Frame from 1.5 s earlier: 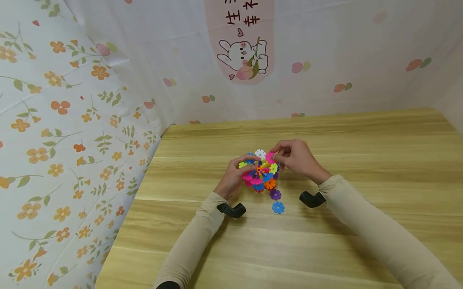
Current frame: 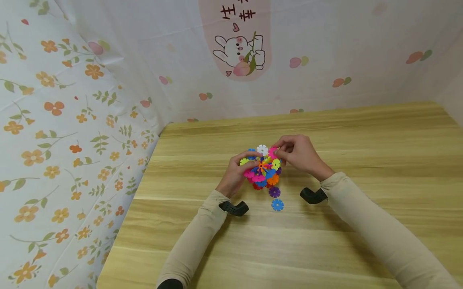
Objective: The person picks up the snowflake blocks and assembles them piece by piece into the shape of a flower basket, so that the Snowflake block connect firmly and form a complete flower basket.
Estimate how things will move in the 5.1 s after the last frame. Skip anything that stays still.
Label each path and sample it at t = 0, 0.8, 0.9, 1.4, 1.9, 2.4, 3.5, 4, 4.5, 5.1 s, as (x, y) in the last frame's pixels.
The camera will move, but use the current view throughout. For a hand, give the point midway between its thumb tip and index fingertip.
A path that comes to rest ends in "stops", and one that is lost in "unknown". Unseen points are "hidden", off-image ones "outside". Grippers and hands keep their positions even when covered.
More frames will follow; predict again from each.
multicolored snowflake block basket: (260, 168) (265, 172) (265, 173) (262, 169) (261, 168) (263, 169) (273, 162) (293, 161) (313, 158) (312, 158)
pink snowflake block: (273, 153) (276, 158) (276, 159) (273, 156) (273, 157) (275, 157) (283, 150) (303, 149) (321, 146) (320, 147)
left hand: (263, 159) (268, 163) (267, 163) (265, 157) (264, 157) (265, 158) (267, 152) (288, 154) (307, 153) (260, 166)
right hand: (277, 152) (280, 160) (279, 161) (278, 158) (279, 160) (279, 157) (282, 157) (303, 154) (323, 151) (333, 149)

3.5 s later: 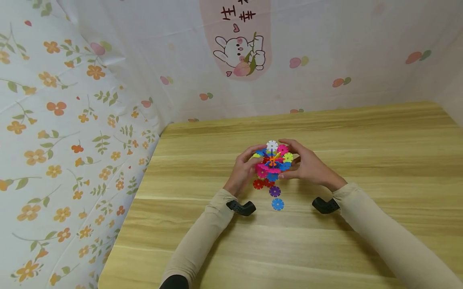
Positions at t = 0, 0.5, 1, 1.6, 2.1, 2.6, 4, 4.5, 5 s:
multicolored snowflake block basket: (273, 161) (293, 160) (313, 157) stops
pink snowflake block: (283, 149) (303, 149) (321, 146) stops
red snowflake block: (258, 184) (258, 184) (258, 184) (258, 184) (258, 184) (255, 179) (258, 163) stops
purple snowflake block: (275, 191) (275, 191) (275, 191) (275, 191) (275, 191) (276, 191) (268, 164) stops
left hand: (267, 151) (288, 154) (307, 153) (260, 165) (260, 186) (260, 182) (266, 166) stops
right hand: (282, 157) (303, 154) (323, 151) (333, 149) (280, 191) (280, 192) (273, 168) stops

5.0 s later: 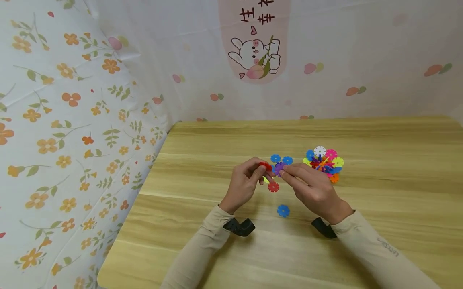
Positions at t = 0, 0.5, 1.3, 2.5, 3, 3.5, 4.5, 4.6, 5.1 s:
red snowflake block: (265, 166) (268, 169) (259, 166) (262, 172) (264, 179) (264, 182) (252, 174) stops
purple snowflake block: (279, 169) (276, 174) (269, 169) (272, 176) (275, 181) (274, 184) hidden hidden hidden
light blue snowflake block: (283, 210) (283, 210) (283, 210) (285, 176) (287, 179) (286, 182) (269, 170) (269, 170) (273, 170)
red snowflake block: (273, 187) (273, 187) (273, 187) (273, 187) (273, 187) (274, 187) (274, 186) (275, 187) (283, 172)
left hand: (272, 169) (277, 173) (260, 172) (269, 175) (273, 181) (277, 183) (272, 171) (271, 170) (277, 170)
right hand: (285, 176) (283, 176) (287, 213) (288, 186) (289, 190) (288, 192) (279, 186) (280, 185) (285, 176)

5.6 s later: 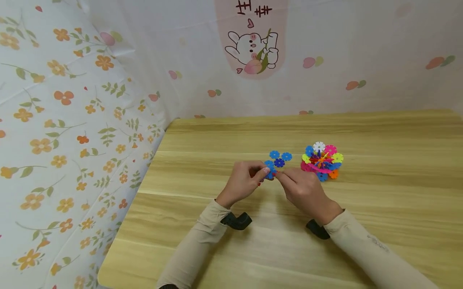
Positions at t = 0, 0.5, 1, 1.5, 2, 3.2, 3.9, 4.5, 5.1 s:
light blue snowflake block: (269, 173) (257, 162) (258, 165) (259, 168) (261, 167) (263, 170) (246, 165) (247, 164) (256, 166)
red snowflake block: (275, 175) (267, 165) (269, 167) (269, 171) (270, 169) (273, 171) (256, 162) hidden hidden
yellow snowflake block: (266, 174) (266, 174) (270, 175) (274, 176) (284, 171) (284, 171) (265, 164) (266, 162) (273, 162)
light blue snowflake block: (269, 165) hidden hidden hidden hidden hidden hidden (271, 171) (282, 165)
left hand: (273, 173) (263, 161) (275, 168) (274, 172) (276, 170) (278, 173) (265, 164) (266, 162) (275, 164)
right hand: (279, 176) (272, 180) (266, 170) (275, 174) (286, 174) (286, 176) (273, 166) (273, 173) (285, 170)

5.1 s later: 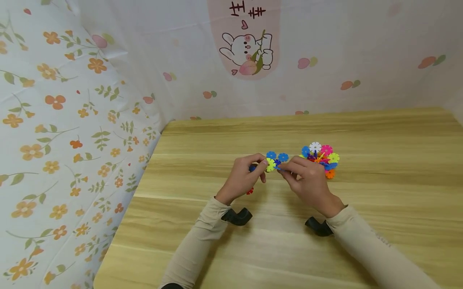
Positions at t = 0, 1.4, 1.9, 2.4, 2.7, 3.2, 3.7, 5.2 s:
red snowflake block: (250, 191) hidden hidden hidden hidden hidden (238, 188) (245, 192)
red snowflake block: hidden (246, 173) (247, 173) (250, 175) (252, 178) (254, 179) (241, 172) hidden
yellow snowflake block: (269, 165) (254, 168) (255, 169) (258, 170) (260, 174) (260, 174) (247, 166) (249, 162)
light blue snowflake block: (279, 167) (264, 170) (265, 171) (268, 173) (270, 177) (270, 178) (257, 166) hidden
dark blue snowflake block: (277, 162) (277, 162) (273, 174) (280, 176) (280, 180) (279, 180) (266, 167) (268, 161)
light blue snowflake block: (271, 155) (271, 155) (271, 155) (271, 155) (271, 155) (271, 155) (268, 156) (281, 164)
left hand: (272, 166) (270, 172) (270, 172) (274, 175) (275, 179) (276, 180) (265, 169) (267, 161)
right hand: (281, 172) (277, 166) (275, 175) (284, 178) (283, 182) (280, 182) (272, 163) (285, 166)

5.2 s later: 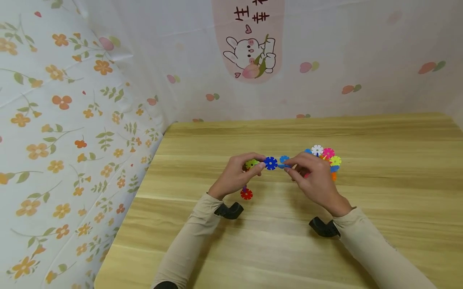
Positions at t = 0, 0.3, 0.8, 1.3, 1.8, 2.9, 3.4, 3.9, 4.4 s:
red snowflake block: (247, 193) (249, 195) (248, 194) (248, 195) (251, 197) hidden (238, 184) (234, 181) (231, 182)
yellow snowflake block: (252, 164) (256, 165) (259, 167) (259, 168) hidden (249, 161) (249, 161) (247, 155) (241, 152)
dark blue snowflake block: (271, 163) (274, 165) (278, 169) (280, 170) (280, 172) (267, 163) (268, 162) (262, 157) (256, 152)
light blue snowflake block: (284, 166) (287, 167) (288, 170) (289, 172) (289, 176) (278, 166) (279, 166) (273, 158) (279, 161)
left hand: (269, 163) (272, 166) (277, 168) (279, 170) (280, 172) (268, 165) (269, 161) (263, 158) (258, 151)
right hand: (288, 169) (290, 170) (291, 173) (294, 175) (292, 178) (280, 175) (267, 181) (273, 159) (279, 163)

